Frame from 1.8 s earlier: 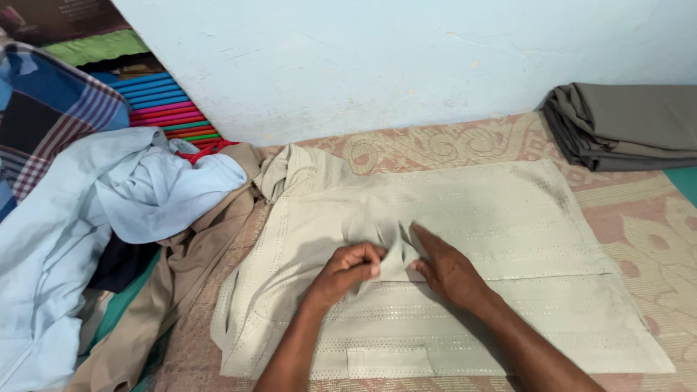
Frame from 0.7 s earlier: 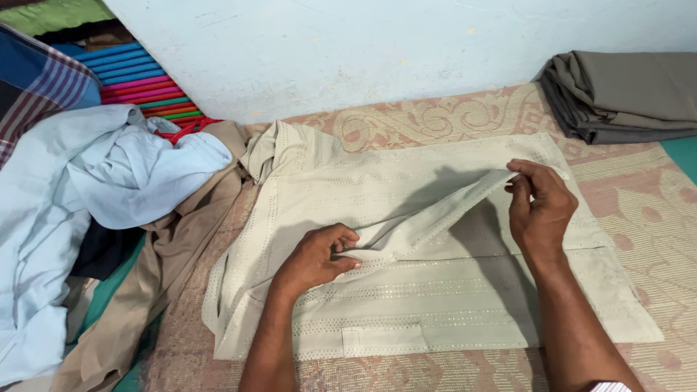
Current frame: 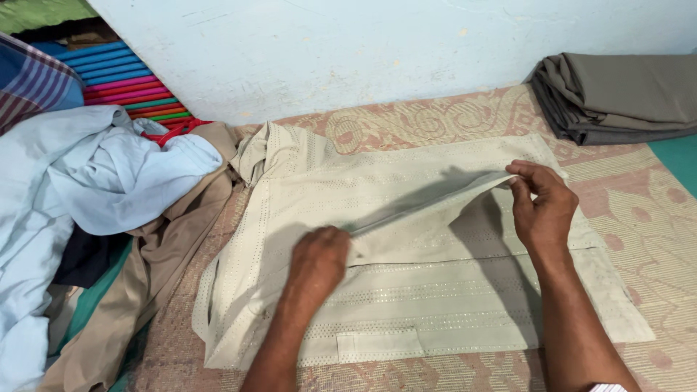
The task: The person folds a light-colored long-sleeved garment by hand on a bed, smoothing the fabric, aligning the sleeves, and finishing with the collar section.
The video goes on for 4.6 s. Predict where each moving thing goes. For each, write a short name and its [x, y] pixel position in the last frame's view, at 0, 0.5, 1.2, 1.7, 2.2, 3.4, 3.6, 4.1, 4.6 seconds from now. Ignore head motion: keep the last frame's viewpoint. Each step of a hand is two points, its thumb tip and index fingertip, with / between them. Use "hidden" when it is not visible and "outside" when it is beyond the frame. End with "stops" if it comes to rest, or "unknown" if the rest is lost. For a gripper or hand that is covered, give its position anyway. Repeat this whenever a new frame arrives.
left hand: [336, 243]/[343, 242] [350, 295]/[356, 298] [380, 318]/[373, 290] [369, 308]/[359, 304] [379, 336]/[374, 326] [318, 236]/[285, 212] [392, 256]/[378, 219] [379, 231]/[362, 202] [379, 229]/[362, 201]
right hand: [515, 176]/[512, 167] [591, 166]/[569, 183] [507, 223]/[525, 197] [540, 215]/[561, 193] [529, 233]/[530, 215] [403, 313]/[392, 238] [400, 312]/[391, 237] [408, 272]/[407, 217] [491, 197]/[520, 164]

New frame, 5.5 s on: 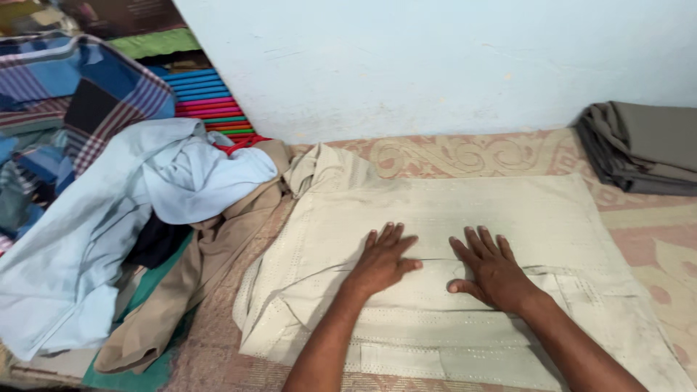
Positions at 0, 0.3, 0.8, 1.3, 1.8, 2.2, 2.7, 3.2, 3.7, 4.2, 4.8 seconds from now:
cream long-sleeved shirt: [441, 279] [441, 279] [441, 279] [433, 277] [434, 269] [434, 284] [431, 287] [430, 288] [427, 290] [438, 282] [431, 288]
left hand: [416, 258]/[409, 231] [367, 235]/[351, 214] [403, 235]/[389, 206] [394, 197]/[383, 178] [373, 184]/[375, 175] [363, 258]/[368, 247] [366, 258]/[379, 249] [369, 267]/[380, 262] [362, 264]/[371, 253] [358, 262]/[361, 256] [353, 302]/[351, 292]
right hand: [450, 287]/[454, 239] [451, 286]/[452, 241] [450, 286]/[454, 240] [502, 249]/[521, 213] [512, 241]/[533, 209] [515, 226]/[556, 191] [507, 254]/[476, 219] [497, 247]/[466, 229] [557, 236]/[556, 226] [621, 235]/[618, 231] [623, 262]/[628, 282]

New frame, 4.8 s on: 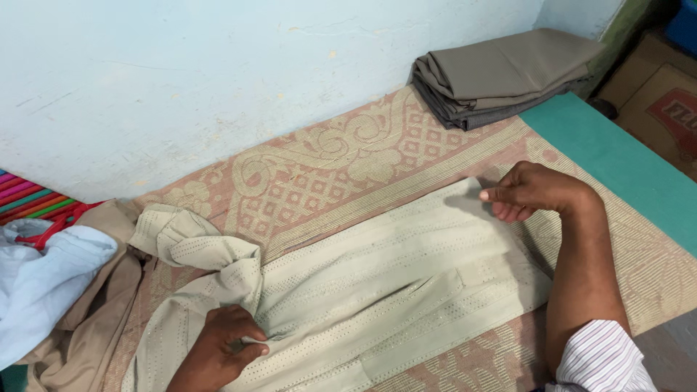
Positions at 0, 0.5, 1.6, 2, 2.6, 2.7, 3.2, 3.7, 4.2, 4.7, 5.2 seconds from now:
cream long-sleeved shirt: [335, 299] [333, 297] [338, 301] [336, 304] [327, 315] [324, 319] [314, 346] stops
left hand: [267, 349]/[261, 339] [273, 341]/[272, 332] [280, 358]/[278, 350] [277, 361]/[274, 353] [277, 361]/[261, 361] [281, 365]/[274, 359] [334, 299]/[323, 271] [341, 281]/[324, 251] [358, 305]/[321, 253] [358, 304]/[319, 252] [355, 293]/[321, 253]
right hand: [484, 195]/[494, 210] [482, 213]/[483, 199] [490, 206]/[493, 193] [480, 187]/[497, 177] [355, 307]/[349, 241] [360, 309]/[349, 244] [362, 310]/[352, 246] [425, 256]/[417, 207] [430, 229]/[432, 181] [363, 314]/[348, 253] [432, 245]/[430, 198]

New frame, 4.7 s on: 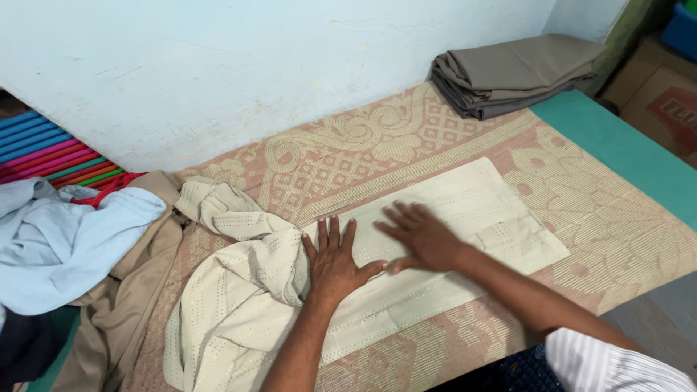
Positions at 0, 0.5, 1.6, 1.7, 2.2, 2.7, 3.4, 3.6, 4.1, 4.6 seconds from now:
cream long-sleeved shirt: [354, 267] [354, 267] [354, 267] [354, 267] [389, 271] [391, 276] [393, 268] [392, 267] [390, 271] [388, 273]
left hand: [387, 267]/[350, 221] [384, 257]/[352, 222] [368, 246]/[345, 221] [351, 235]/[339, 219] [273, 224]/[255, 215] [276, 239]/[288, 229] [239, 249]/[244, 268] [236, 276]/[225, 281] [237, 270]/[223, 262] [261, 279]/[242, 267]
right hand: [392, 276]/[377, 222] [454, 219]/[452, 177] [370, 273]/[358, 223] [372, 277]/[357, 224] [375, 275]/[360, 222] [380, 274]/[366, 223] [390, 264]/[366, 230] [387, 264]/[362, 229] [387, 267]/[363, 231] [411, 250]/[399, 202]

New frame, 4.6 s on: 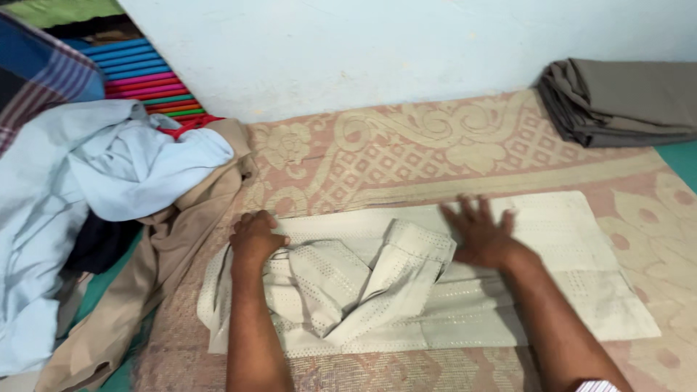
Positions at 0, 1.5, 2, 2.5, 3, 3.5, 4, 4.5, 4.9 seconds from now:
cream long-sleeved shirt: [412, 277] [415, 272] [412, 278] [413, 278] [412, 277] [416, 276] [417, 277] [413, 275] [425, 274]
left hand: [288, 244]/[274, 226] [285, 233]/[269, 221] [350, 245]/[345, 217] [339, 225]/[337, 223] [329, 234]/[327, 233] [335, 249]/[336, 239] [326, 255]/[331, 242] [334, 225]/[333, 217] [426, 270]/[417, 231]
right hand: [443, 260]/[445, 207] [564, 168]/[567, 171] [571, 173]/[571, 172] [573, 170]/[576, 174] [567, 200]/[560, 191] [476, 265]/[479, 245] [506, 254]/[505, 248] [533, 215]/[544, 200] [426, 285]/[421, 221]

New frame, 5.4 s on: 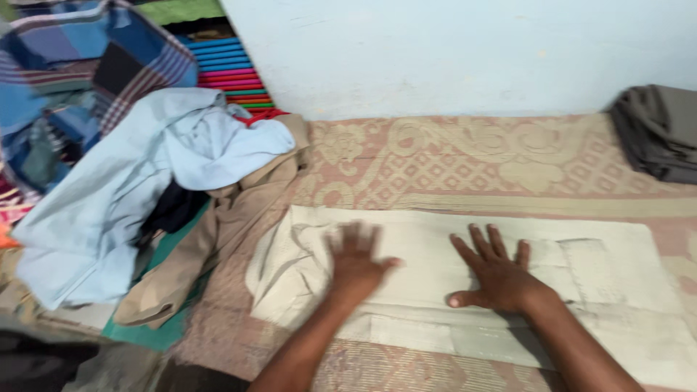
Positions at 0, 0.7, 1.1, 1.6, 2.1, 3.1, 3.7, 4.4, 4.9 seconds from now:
left hand: [399, 261]/[376, 226] [435, 262]/[418, 227] [356, 227]/[336, 204] [357, 223]/[336, 203] [355, 223]/[335, 203] [407, 239]/[389, 213] [521, 289]/[510, 249] [516, 286]/[505, 248] [517, 291]/[503, 248]
right hand: [449, 307]/[456, 238] [446, 306]/[453, 239] [438, 287]/[456, 229] [491, 271]/[500, 219] [567, 245]/[585, 208] [585, 235]/[596, 211] [585, 230]/[615, 193] [514, 269]/[523, 221] [586, 242]/[635, 222]

